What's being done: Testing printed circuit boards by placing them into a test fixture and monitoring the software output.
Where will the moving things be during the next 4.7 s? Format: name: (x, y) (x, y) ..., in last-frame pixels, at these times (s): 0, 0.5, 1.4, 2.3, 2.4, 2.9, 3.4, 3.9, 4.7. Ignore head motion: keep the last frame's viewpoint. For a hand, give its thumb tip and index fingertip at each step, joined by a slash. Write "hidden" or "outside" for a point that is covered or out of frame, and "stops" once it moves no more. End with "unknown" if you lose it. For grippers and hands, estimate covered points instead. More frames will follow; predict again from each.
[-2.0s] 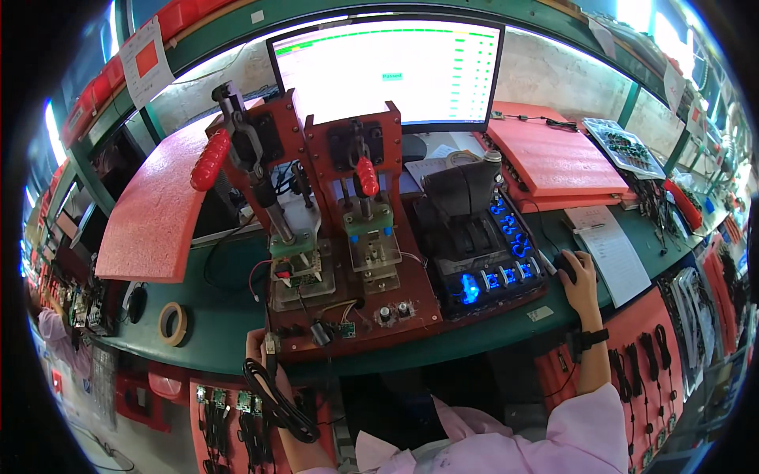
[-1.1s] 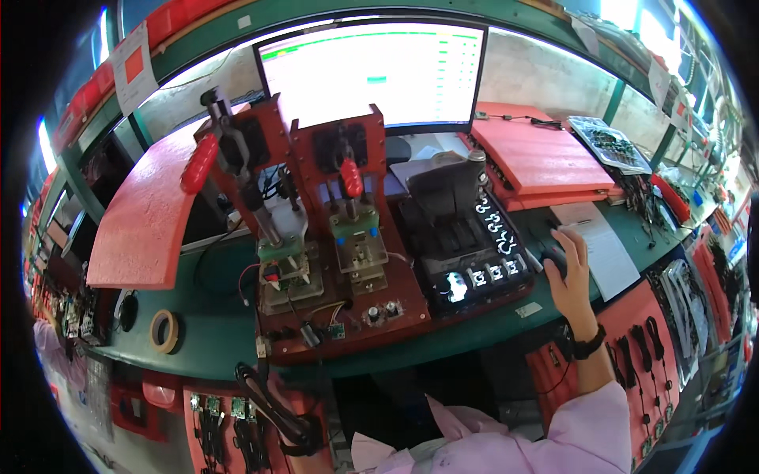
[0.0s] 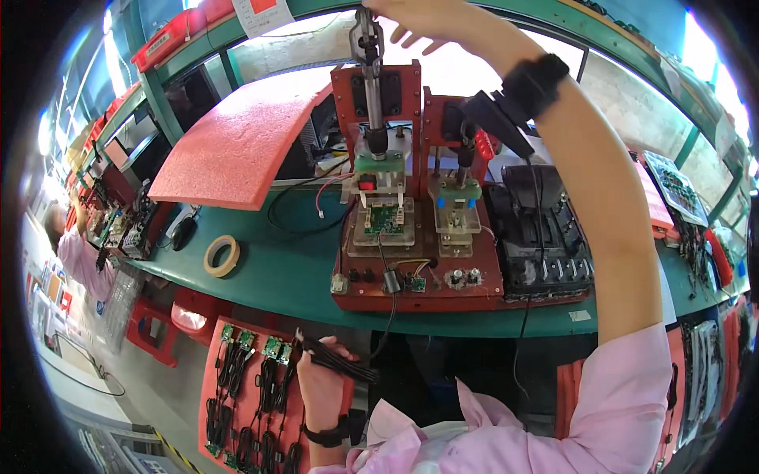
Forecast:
green circuit board with coiled black cable: (383, 219) (382, 219) (416, 283) (697, 437) hidden (672, 455) (664, 454) (670, 457) hidden
left hand: (315, 351)/(334, 341) (342, 364)/(345, 357) (381, 386)/(382, 381) (609, 351)/(608, 354) (630, 348)/(629, 351) (688, 350)/(684, 359) (671, 350)/(669, 356) (689, 334)/(686, 335) unknown
right hand: (371, 5)/(367, 7) (401, 242)/(394, 221) (481, 318)/(479, 303) (681, 446)/(697, 441) unknown

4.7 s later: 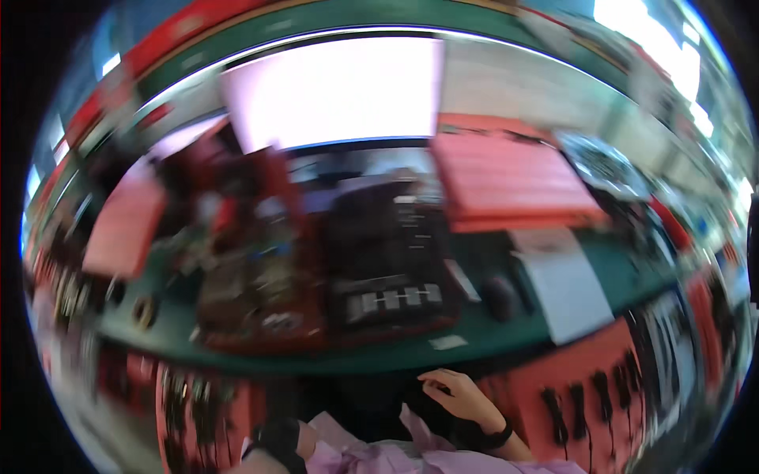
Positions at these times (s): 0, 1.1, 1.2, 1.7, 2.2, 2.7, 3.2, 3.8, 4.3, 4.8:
green circuit board with coiled black cable: hidden (206, 386) (217, 392) (209, 315) (214, 272) (214, 276) (216, 273) (257, 270) (236, 281) (209, 287)
large toggle clamp lever with red handle: hidden (157, 113) (157, 113) (157, 113) (157, 113) (157, 113) (157, 113) (124, 170) (150, 194) (146, 203)
right hand: (427, 389)/(421, 378) (278, 402)/(262, 383) (254, 398)/(232, 368) (243, 339)/(230, 301) (244, 284)/(233, 260) (246, 286)/(239, 263) (234, 316)/(217, 290) (142, 172)/(122, 185) (148, 208)/(144, 215) (154, 229)/(148, 236)

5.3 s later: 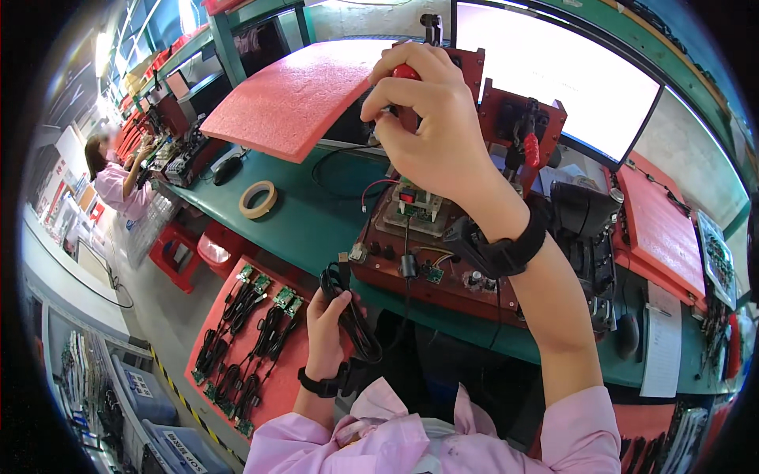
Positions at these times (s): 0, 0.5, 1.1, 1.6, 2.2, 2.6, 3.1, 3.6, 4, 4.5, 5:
left hand: (347, 294)/(344, 290) (355, 300)/(353, 295) (356, 300)/(352, 290) (357, 301)/(353, 291) (335, 289)/(329, 288) (315, 277)/(312, 260) (363, 238)/(370, 223) (374, 243)/(370, 233) stops
right hand: (394, 114)/(377, 116) (389, 115)/(375, 117) (388, 115)/(374, 117) (380, 118)/(377, 121) (378, 127)/(369, 124) (400, 199)/(388, 169) (377, 256)/(381, 242) (377, 252)/(379, 240) (375, 256)/(370, 238) (374, 253)/(370, 231) (379, 254)/(376, 238)

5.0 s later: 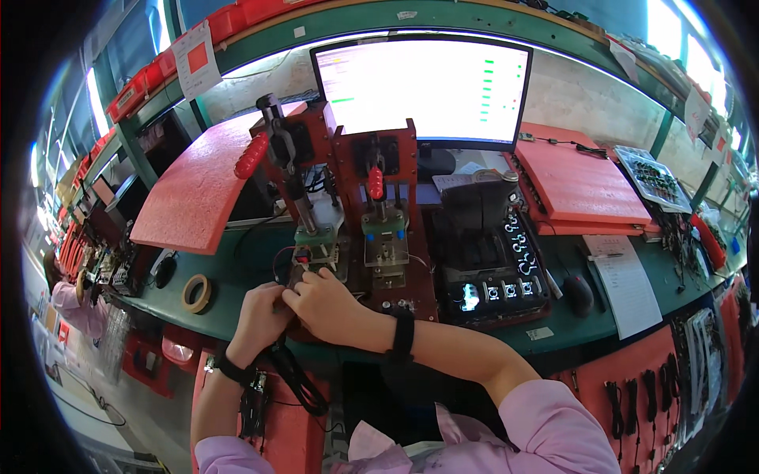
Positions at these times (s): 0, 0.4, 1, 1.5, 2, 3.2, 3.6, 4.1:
left hand: (291, 305)/(288, 298) (291, 313)/(290, 307) (344, 370)/(343, 337) (322, 355)/(318, 338) (318, 354)/(316, 339) (326, 372)/(322, 339) outside/(231, 463) outside
right hand: (304, 313)/(296, 300) (309, 321)/(308, 312) (347, 303)/(332, 297) (340, 322)/(332, 317) (341, 330)/(332, 323) (349, 323)/(345, 316) (361, 332)/(339, 314) (386, 343)/(369, 321)

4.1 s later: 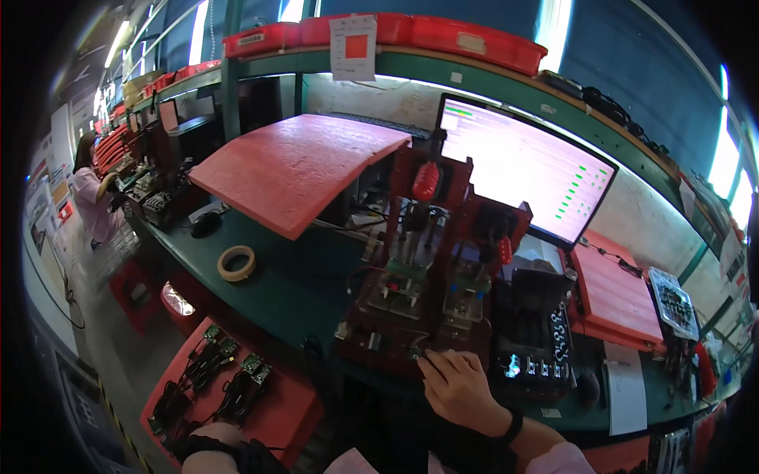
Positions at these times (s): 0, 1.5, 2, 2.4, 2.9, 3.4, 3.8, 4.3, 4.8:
right hand: (430, 385)/(425, 361) (460, 365)/(458, 358) (458, 360)/(456, 353) (455, 361)/(452, 353) (467, 365)/(466, 354) (471, 367)/(467, 355) (488, 361)/(487, 350) (502, 365)/(503, 356) (500, 360)/(501, 358)

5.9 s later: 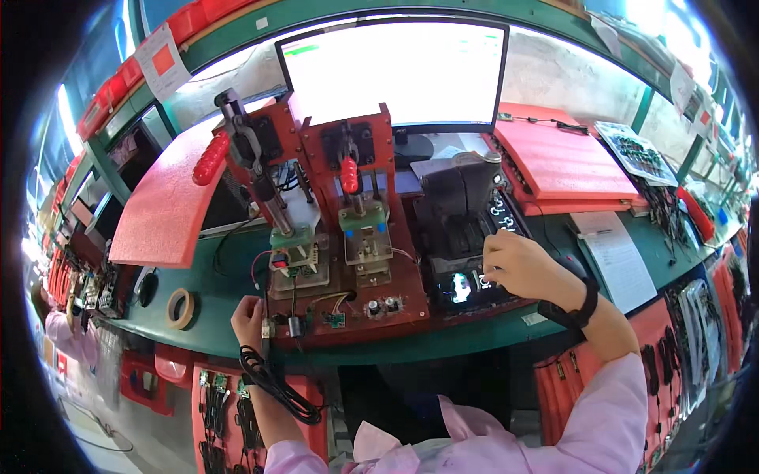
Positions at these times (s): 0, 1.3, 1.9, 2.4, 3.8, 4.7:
right hand: (491, 279)/(491, 277) (522, 266)/(525, 266) (510, 243)/(519, 244) (525, 249)/(518, 245) (506, 228)/(507, 223) (497, 211)/(498, 206)

